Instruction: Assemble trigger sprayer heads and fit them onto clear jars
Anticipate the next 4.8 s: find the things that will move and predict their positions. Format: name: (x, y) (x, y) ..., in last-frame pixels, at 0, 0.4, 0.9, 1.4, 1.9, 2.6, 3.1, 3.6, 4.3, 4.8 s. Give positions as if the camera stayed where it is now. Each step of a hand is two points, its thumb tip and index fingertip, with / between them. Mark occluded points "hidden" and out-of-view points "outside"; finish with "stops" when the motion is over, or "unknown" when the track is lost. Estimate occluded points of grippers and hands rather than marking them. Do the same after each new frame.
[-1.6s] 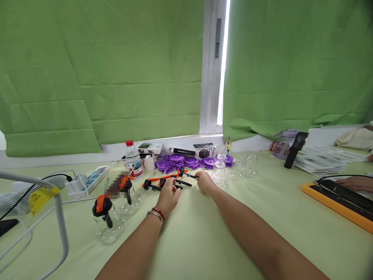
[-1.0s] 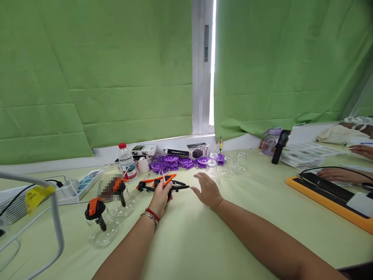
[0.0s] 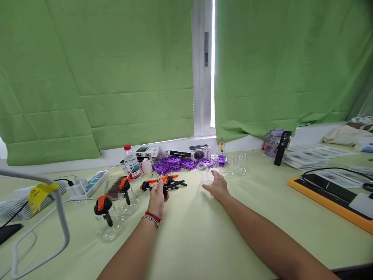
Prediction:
black and orange trigger sprayer head: (164, 187) (163, 187) (174, 193) stops
clear plastic jar: (206, 176) (197, 184) (191, 192) (195, 192) (193, 195) stops
left hand: (163, 179)/(164, 186) (162, 179)/(163, 184) (174, 182)/(174, 187) (175, 181)/(176, 189) (177, 183)/(177, 190) (176, 184)/(175, 190) stops
right hand: (204, 184)/(211, 171) (209, 192)/(201, 174) (198, 203)/(192, 180) (198, 206)/(195, 181) (198, 192)/(198, 184) (199, 202)/(195, 181) (199, 187)/(195, 188) (200, 189)/(197, 180) (201, 185)/(196, 191) (200, 189)/(195, 188)

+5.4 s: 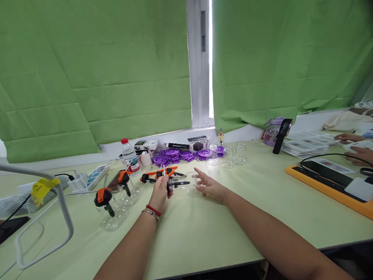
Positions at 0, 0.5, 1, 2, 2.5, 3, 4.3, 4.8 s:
right hand: (196, 185)/(194, 170) (196, 182)/(193, 173) (198, 176)/(195, 168) (198, 179)/(194, 172) (196, 183)/(193, 178) (197, 180)/(193, 171) (196, 188)/(193, 168) (198, 177)/(192, 180)

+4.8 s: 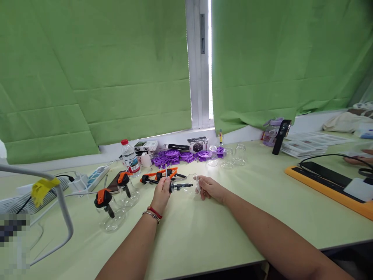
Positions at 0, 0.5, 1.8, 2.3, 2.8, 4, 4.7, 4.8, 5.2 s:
black and orange trigger sprayer head: (173, 186) (171, 185) (174, 186) (171, 185) (174, 186) (173, 185) (173, 185) (173, 185) (177, 178)
left hand: (170, 176)/(172, 183) (169, 175)/(170, 183) (171, 176)/(173, 184) (169, 175)/(170, 183) (172, 176)/(173, 183) (171, 176)/(171, 184) (172, 177)/(172, 184) (172, 177)/(172, 184) (173, 178)/(172, 175)
right hand: (198, 178)/(192, 181) (196, 188)/(194, 169) (199, 176)/(199, 189) (195, 193)/(192, 169) (197, 177)/(193, 175) (194, 187)/(192, 174) (195, 183)/(192, 174) (195, 185)/(193, 171) (192, 194)/(191, 174)

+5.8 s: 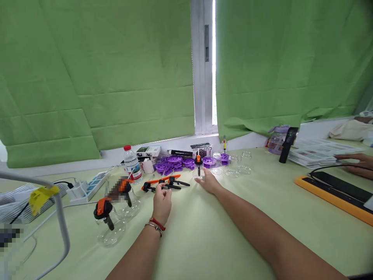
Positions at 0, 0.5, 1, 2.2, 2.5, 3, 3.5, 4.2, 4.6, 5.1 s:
black and orange trigger sprayer head: (174, 181) (174, 181) (174, 180) (171, 189) (172, 188) (172, 188) (173, 188) (178, 192) (177, 191) (175, 197)
clear plastic jar: (217, 163) (217, 163) (217, 163) (217, 165) (217, 164) (217, 166) (205, 184) (196, 192) (195, 191) (192, 198)
left hand: (171, 188)/(167, 184) (171, 187)/(166, 183) (172, 188)/(168, 185) (172, 183)/(170, 187) (173, 183)/(171, 187) (173, 183)/(172, 188) (172, 183)/(174, 187) (180, 188)/(179, 191) (179, 187)/(179, 191) (173, 182)/(177, 192)
right hand: (196, 179)/(202, 167) (189, 181)/(189, 171) (187, 184)/(187, 184) (213, 169)/(222, 159) (212, 170)/(221, 161) (210, 171)/(220, 162) (216, 190)/(206, 176) (204, 199)/(195, 184) (202, 202)/(197, 180) (202, 205)/(192, 196)

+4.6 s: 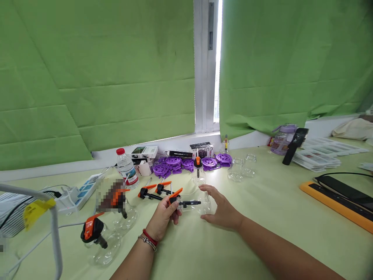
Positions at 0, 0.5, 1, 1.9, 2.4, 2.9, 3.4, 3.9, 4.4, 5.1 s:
black and orange trigger sprayer head: (177, 202) (175, 210) (176, 211) (178, 207) (179, 201) stops
clear plastic jar: (196, 203) (194, 212) (196, 213) (195, 202) (195, 197) stops
left hand: (179, 200)/(179, 202) (173, 194)/(177, 204) (176, 195)/(177, 205) (177, 193)/(179, 202) (178, 188)/(180, 197) stops
right hand: (205, 215)/(200, 191) (205, 221)/(195, 212) (201, 232)/(196, 201) (205, 206)/(199, 183) (203, 190)/(198, 181) (204, 193)/(198, 183) (202, 196)/(197, 185) (204, 199)/(198, 183) (203, 196)/(197, 193) (203, 206)/(198, 183)

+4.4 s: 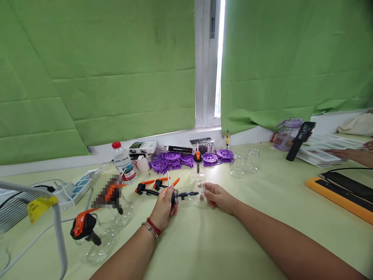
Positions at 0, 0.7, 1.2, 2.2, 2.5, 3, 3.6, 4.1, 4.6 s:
right hand: (203, 191)/(196, 189) (203, 202)/(198, 178) (202, 193)/(197, 190) (203, 194)/(198, 181) (204, 185)/(200, 194) (203, 196)/(198, 178) (204, 184)/(200, 193) (201, 206)/(198, 179) (202, 193)/(196, 183)

